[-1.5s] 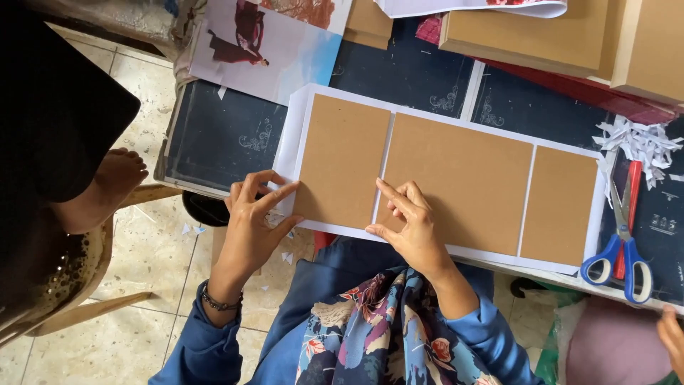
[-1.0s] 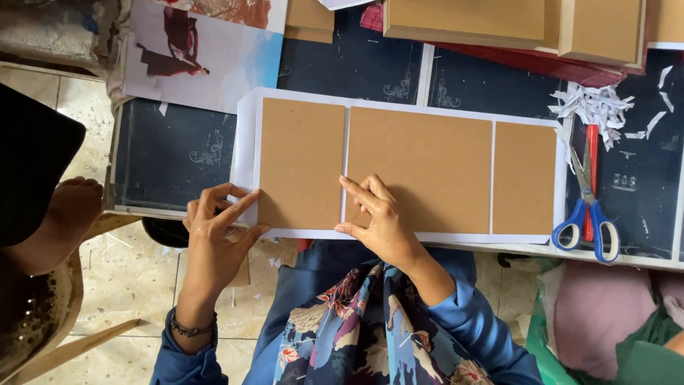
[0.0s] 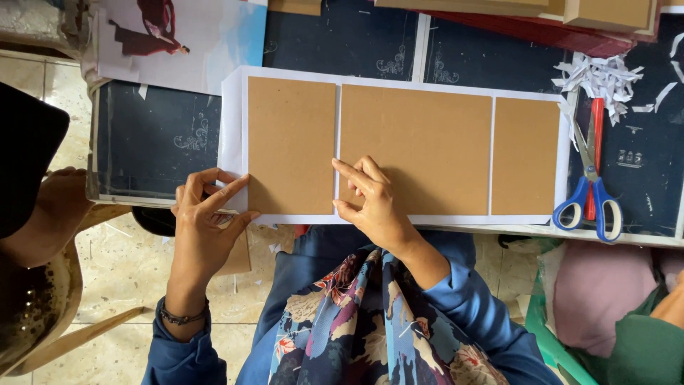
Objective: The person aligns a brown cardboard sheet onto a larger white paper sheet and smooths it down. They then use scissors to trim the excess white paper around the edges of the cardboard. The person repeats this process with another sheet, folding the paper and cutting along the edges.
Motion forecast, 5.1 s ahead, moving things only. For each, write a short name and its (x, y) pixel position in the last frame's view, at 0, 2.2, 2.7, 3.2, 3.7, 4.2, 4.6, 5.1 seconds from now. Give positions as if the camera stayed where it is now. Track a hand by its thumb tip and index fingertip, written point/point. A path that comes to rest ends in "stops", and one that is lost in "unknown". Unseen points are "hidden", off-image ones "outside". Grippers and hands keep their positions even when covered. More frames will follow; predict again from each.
blue-handled scissors: (591, 175) (591, 175) (591, 175) (591, 175) (591, 175) (605, 175) stops
white paper corner scrap: (566, 113) (566, 113) (566, 113) (566, 113) (566, 113) (566, 113) (551, 113) (587, 123)
right hand: (337, 202)/(332, 163) outside outside (472, 185)/(479, 164) (540, 171)/(546, 156) (577, 146)/(593, 127) (558, 119)/(559, 116) (622, 119)/(604, 114)

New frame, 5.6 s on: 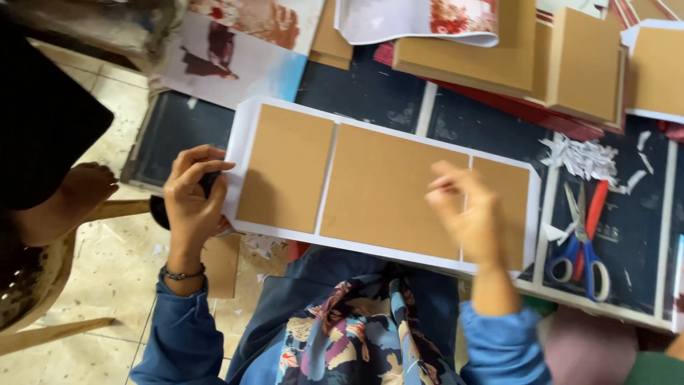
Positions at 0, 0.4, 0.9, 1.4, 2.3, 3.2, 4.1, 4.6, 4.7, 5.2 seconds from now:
left hand: (223, 175)/(229, 166) (239, 185)/(238, 161) (248, 187)/(244, 158) (250, 190)/(245, 159) (316, 190)/(327, 170) (456, 241)/(464, 213) (198, 187)/(200, 172) (247, 188)/(242, 160) stops
right hand: (432, 194)/(434, 183) (323, 210)/(331, 173) (319, 217)/(323, 169) (319, 218)/(324, 172) (515, 235)/(520, 220) (511, 246)/(526, 233) (449, 220)/(449, 200) (312, 215)/(321, 173) (311, 214)/(323, 168) (311, 217)/(322, 167)

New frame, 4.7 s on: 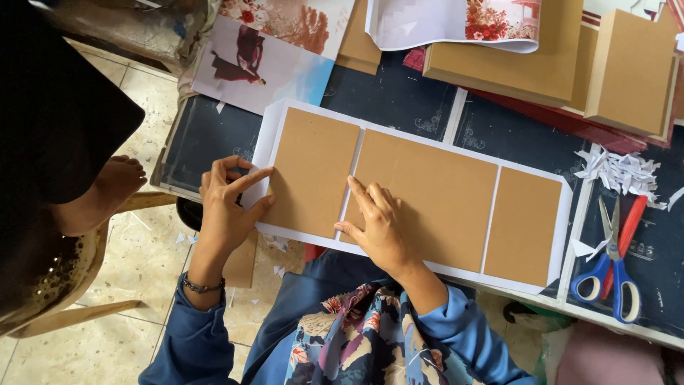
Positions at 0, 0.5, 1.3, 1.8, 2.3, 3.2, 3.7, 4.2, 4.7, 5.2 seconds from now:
red stick tool: (625, 240) (625, 240) (625, 240) (625, 240) (625, 240) (625, 240) (625, 240) (625, 240) (625, 240) (634, 224)
left hand: (274, 197)/(270, 171) (273, 197)/(271, 170) (273, 197)/(271, 170) (361, 223)/(357, 179) (357, 225)/(359, 174) (357, 224)/(357, 173) (357, 224)/(356, 173) (357, 221)/(359, 172) (355, 222)/(369, 198) (403, 264)/(422, 248)
right hand: (335, 224)/(349, 180) (334, 227)/(347, 178) (336, 226)/(349, 178) (485, 236)/(488, 209) (484, 238)/(490, 205) (484, 238)/(490, 203) (485, 238)/(489, 204) (496, 228)/(493, 207) (616, 254)/(612, 241) (643, 220)/(642, 216)

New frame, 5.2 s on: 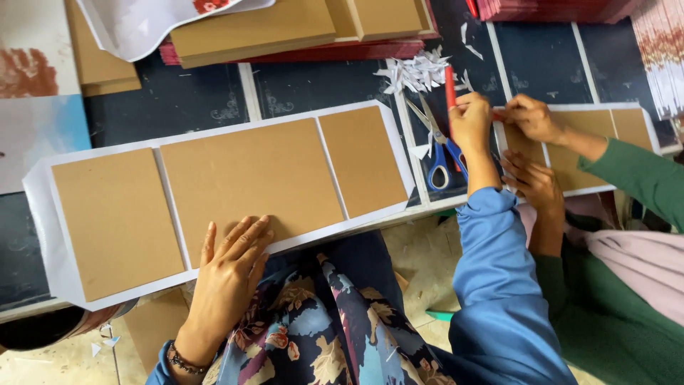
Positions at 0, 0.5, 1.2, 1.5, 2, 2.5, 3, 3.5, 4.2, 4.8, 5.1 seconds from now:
white paper sheet with three brown cardboard panels: (252, 189) (252, 189) (252, 189) (255, 186) (259, 185) (197, 207) (202, 211) (200, 212) (201, 208) (196, 214) (193, 216)
blue-handled scissors: (439, 138) (439, 138) (439, 138) (439, 138) (439, 138) (439, 138) (439, 138) (443, 144) (479, 130) (420, 214) (408, 212)
red stick tool: (453, 112) (311, 204) (202, 247) (183, 217) (349, 177) (434, 95) (441, 110) stops
left hand: (263, 255)/(271, 231) (264, 274)/(266, 253) (110, 287)/(118, 294) (108, 283)/(119, 279) (97, 281)/(92, 281) (92, 302)/(98, 313) (314, 260)/(333, 268) (336, 268)/(350, 272) (331, 243)/(339, 250) (320, 278)/(325, 276) (315, 287)/(320, 283)
right hand: (456, 106)/(454, 103) (307, 206)/(280, 198) (198, 235)/(155, 238) (165, 223)/(135, 212) (340, 157)/(339, 172) (464, 149)/(470, 143) (438, 179)/(449, 168) (442, 174)/(460, 165) (471, 165)/(507, 145) (440, 240)/(437, 248) (431, 238)/(424, 243)

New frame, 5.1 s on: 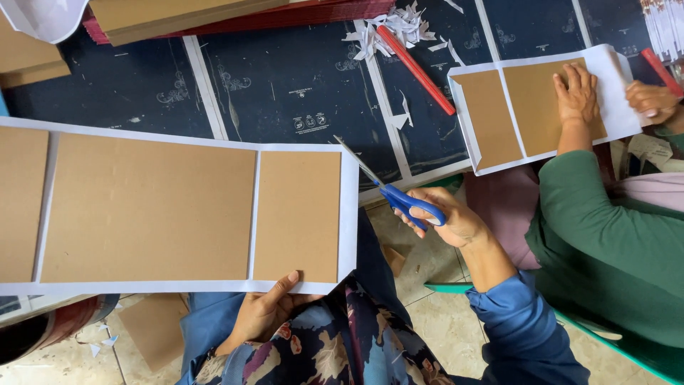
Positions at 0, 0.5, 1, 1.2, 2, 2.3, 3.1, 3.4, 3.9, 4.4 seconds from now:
white paper sheet with three brown cardboard panels: (150, 211) (150, 212) (149, 212) (148, 212) (147, 209) (145, 209) (145, 209) (144, 209) (166, 199) (199, 194)
blue-handled scissors: (382, 186) (377, 184) (376, 187) (375, 187) (369, 182) (369, 181) (367, 181) (370, 181) (388, 181) (424, 178)
left hand: (295, 274)/(300, 269) (295, 274)/(298, 262) (296, 275)/(301, 274) (296, 274)/(302, 268) (296, 273)/(305, 272) (295, 274)/(302, 266) (293, 274)/(301, 273) (294, 276)/(300, 271) (325, 231)/(325, 224) (266, 209)/(270, 187)
right hand: (412, 212)/(406, 218) (405, 210)/(398, 215) (402, 214)/(402, 218) (399, 217)/(404, 217) (394, 209)/(394, 213) (394, 209)/(387, 210) (391, 211)/(396, 214) (389, 212)/(393, 212) (360, 226)/(387, 226) (367, 206)/(395, 196)

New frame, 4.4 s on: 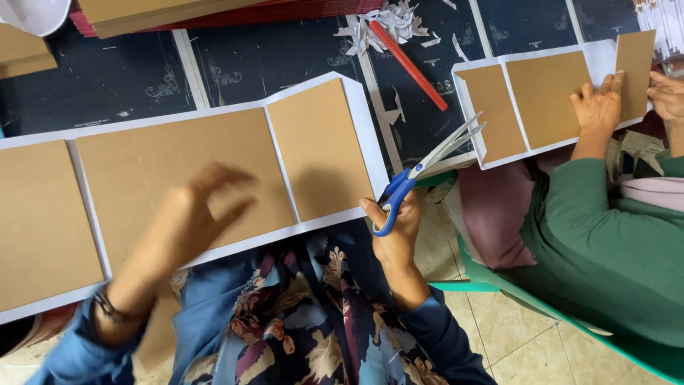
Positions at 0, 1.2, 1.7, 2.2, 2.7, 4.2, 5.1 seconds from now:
white paper sheet with three brown cardboard panels: (187, 187) hidden (114, 204) (111, 206) (167, 187) (167, 180) (163, 182)
blue-handled scissors: (415, 172) (480, 118) (393, 195) (378, 217) (377, 237) (363, 188) (370, 181)
right hand: (359, 201)/(386, 191) (419, 148)/(432, 144) (378, 225)/(388, 220) (374, 259)/(384, 257) (368, 273)/(358, 270) (343, 224)/(344, 228) (346, 208)/(342, 218)

